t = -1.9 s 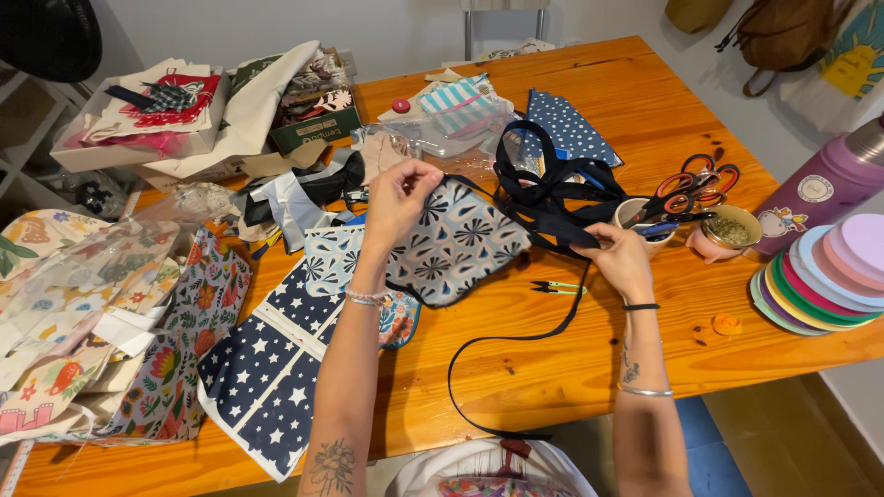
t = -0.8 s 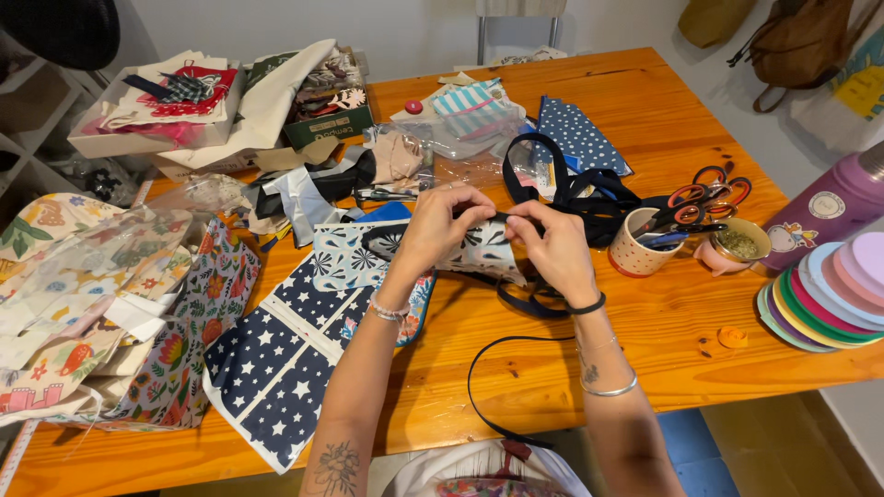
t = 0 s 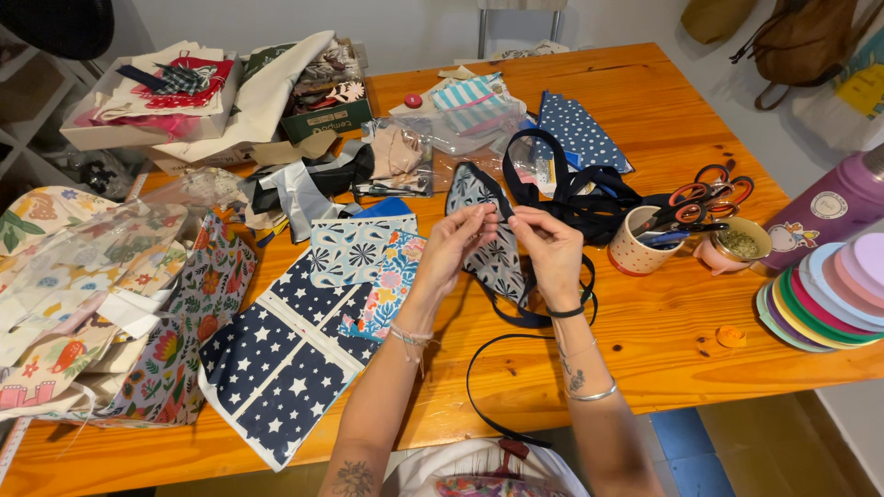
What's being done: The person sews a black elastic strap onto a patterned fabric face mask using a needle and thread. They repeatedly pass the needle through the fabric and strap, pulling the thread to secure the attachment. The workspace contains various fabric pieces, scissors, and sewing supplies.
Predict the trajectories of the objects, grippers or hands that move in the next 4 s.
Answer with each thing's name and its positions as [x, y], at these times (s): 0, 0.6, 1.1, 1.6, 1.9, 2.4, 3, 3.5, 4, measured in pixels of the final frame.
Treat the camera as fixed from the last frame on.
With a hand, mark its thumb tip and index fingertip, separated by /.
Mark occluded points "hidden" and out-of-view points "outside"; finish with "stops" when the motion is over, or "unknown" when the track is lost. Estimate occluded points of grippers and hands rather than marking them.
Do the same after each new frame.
light blue patterned fabric piece with black trim: [495, 246] [473, 239] stops
green thread snips: hidden [557, 284] [582, 252] [580, 256] [574, 256] stops
left hand: [484, 208]/[494, 208] [526, 243]/[526, 236] [541, 262]/[541, 247] stops
right hand: [511, 219]/[511, 214] [572, 290]/[568, 283] [595, 264]/[582, 234] [570, 254]/[569, 248] [570, 254]/[572, 250] stops

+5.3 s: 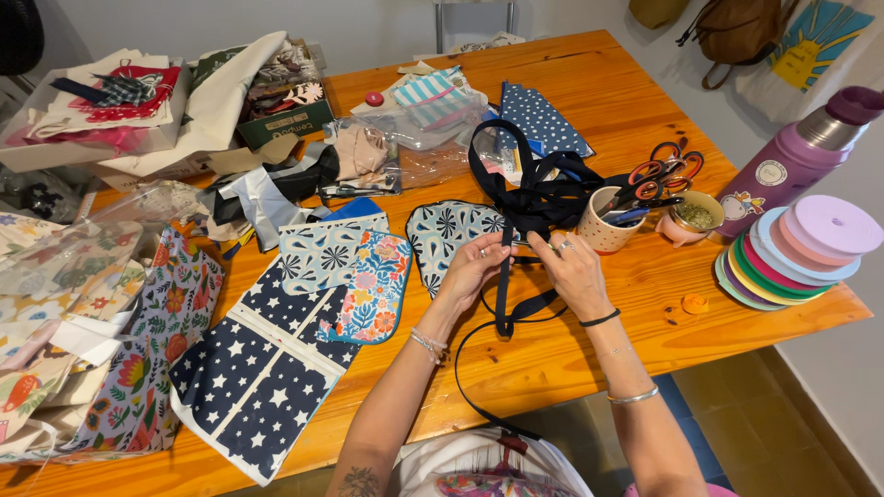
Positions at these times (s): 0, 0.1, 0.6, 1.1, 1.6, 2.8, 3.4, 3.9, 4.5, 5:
light blue patterned fabric piece with black trim: [446, 237] [447, 237] [446, 238] [444, 236] [445, 236] [444, 239] [471, 272] [467, 274] [450, 273] [452, 266]
long black strap: [532, 197] [531, 197] [531, 198] [532, 198] [531, 197] [534, 196] [538, 184] stops
green thread snips: [541, 247] [542, 247] [541, 247] [540, 248] [541, 248] [535, 244] hidden hidden [511, 255] [511, 255]
left hand: [510, 248]/[512, 234] [510, 248]/[511, 234] [510, 250]/[511, 233] [515, 252]/[511, 232] [515, 256]/[511, 230] [498, 230]/[481, 203] [504, 237]/[489, 202] [481, 216]/[473, 205] [469, 215]/[462, 212] [467, 205]/[473, 206]
right hand: [538, 247]/[539, 247] [537, 248]/[539, 247] [539, 248]/[536, 244] [536, 251]/[541, 256] [541, 249]/[539, 251] [545, 250]/[531, 238] [493, 217]/[491, 200] [494, 215]/[494, 200] [487, 214]/[488, 217] [487, 207]/[487, 211]

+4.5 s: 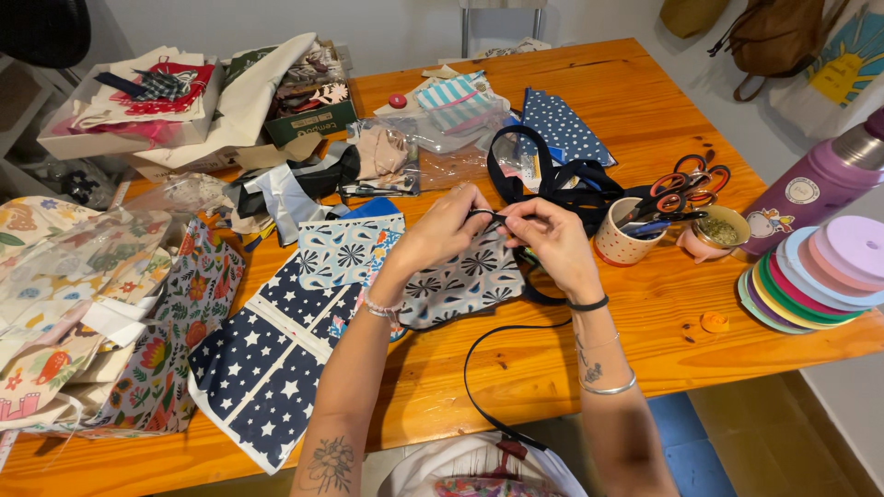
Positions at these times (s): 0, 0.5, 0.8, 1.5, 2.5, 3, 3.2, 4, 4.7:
light blue patterned fabric piece with black trim: [467, 276] [469, 270] [458, 275] [462, 274] [477, 319] stops
left hand: [488, 220]/[482, 216] [487, 210]/[493, 211] [487, 216]/[491, 215] [476, 215]/[481, 217] [453, 242]/[453, 245] [446, 244]/[446, 250] [446, 244]/[447, 247] [453, 241]/[457, 240] [454, 243]/[458, 239]
right hand: [507, 220]/[507, 222] [507, 213]/[507, 216] [501, 222]/[506, 221] [484, 226]/[496, 228] [462, 249]/[463, 247] [467, 224]/[465, 226] [471, 221]/[470, 224] [466, 246]/[469, 248] [461, 255]/[464, 257]

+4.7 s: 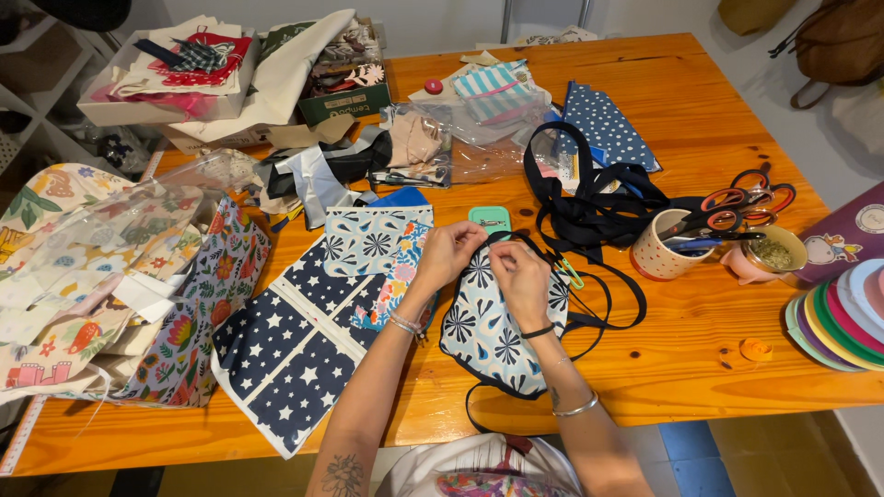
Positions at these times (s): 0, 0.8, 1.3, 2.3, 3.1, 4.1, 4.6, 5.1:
right hand: [492, 252]/[494, 255] [493, 255]/[492, 257] [492, 251]/[492, 255] [504, 235]/[500, 239] [502, 236]/[500, 241] [500, 230]/[498, 231] [497, 237]/[503, 238] [494, 243]/[500, 243]

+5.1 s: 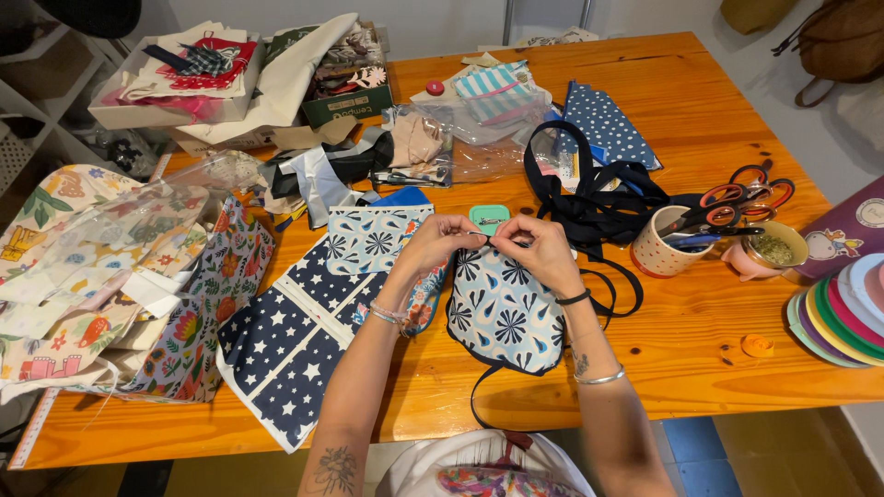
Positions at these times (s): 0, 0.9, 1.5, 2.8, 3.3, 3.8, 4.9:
light blue patterned fabric piece with black trim: [506, 309] [502, 308] [497, 308] [508, 307] [511, 303] [518, 308] [527, 309]
right hand: [492, 241]/[498, 242] [495, 244]/[498, 242] [494, 248]/[496, 244] [497, 217]/[497, 221] [500, 206]/[498, 201] [507, 231]/[503, 224] [494, 252]/[492, 257]

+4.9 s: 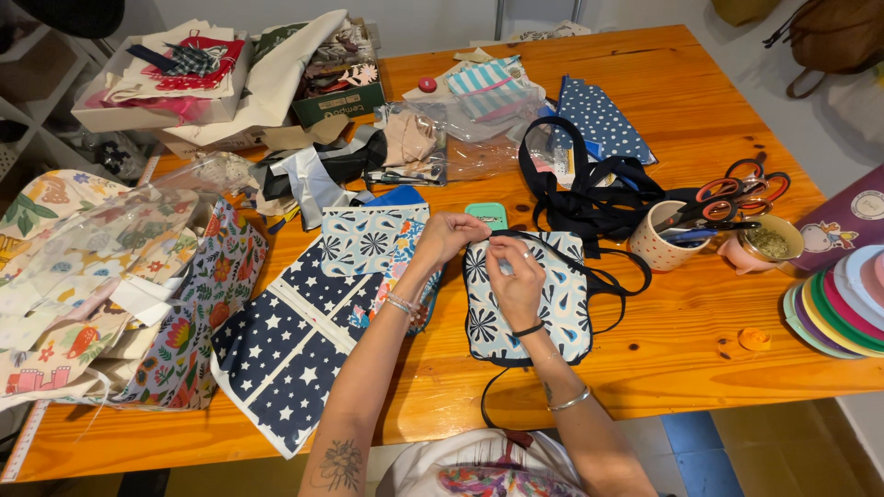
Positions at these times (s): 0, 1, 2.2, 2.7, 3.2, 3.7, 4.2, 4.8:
light blue patterned fabric piece with black trim: [525, 304] [517, 302] [488, 270] [487, 263] [487, 271] [494, 272] [497, 282] [494, 286]
long black strap: [587, 200] [586, 200] [590, 190] [591, 189] [590, 185] stops
left hand: [489, 232]/[492, 226] [489, 237]/[491, 231] [467, 212]/[470, 201] [452, 212]/[451, 204] [485, 222]/[461, 222] [480, 239]/[454, 237] [483, 237]/[472, 243] [480, 235]/[484, 239]
right hand: [491, 247]/[489, 252] [481, 249]/[485, 251] [532, 223]/[538, 224] [533, 228]/[537, 225] [532, 230]/[536, 227] [533, 236]/[542, 231] [537, 244]/[546, 237] [538, 243]/[548, 239]

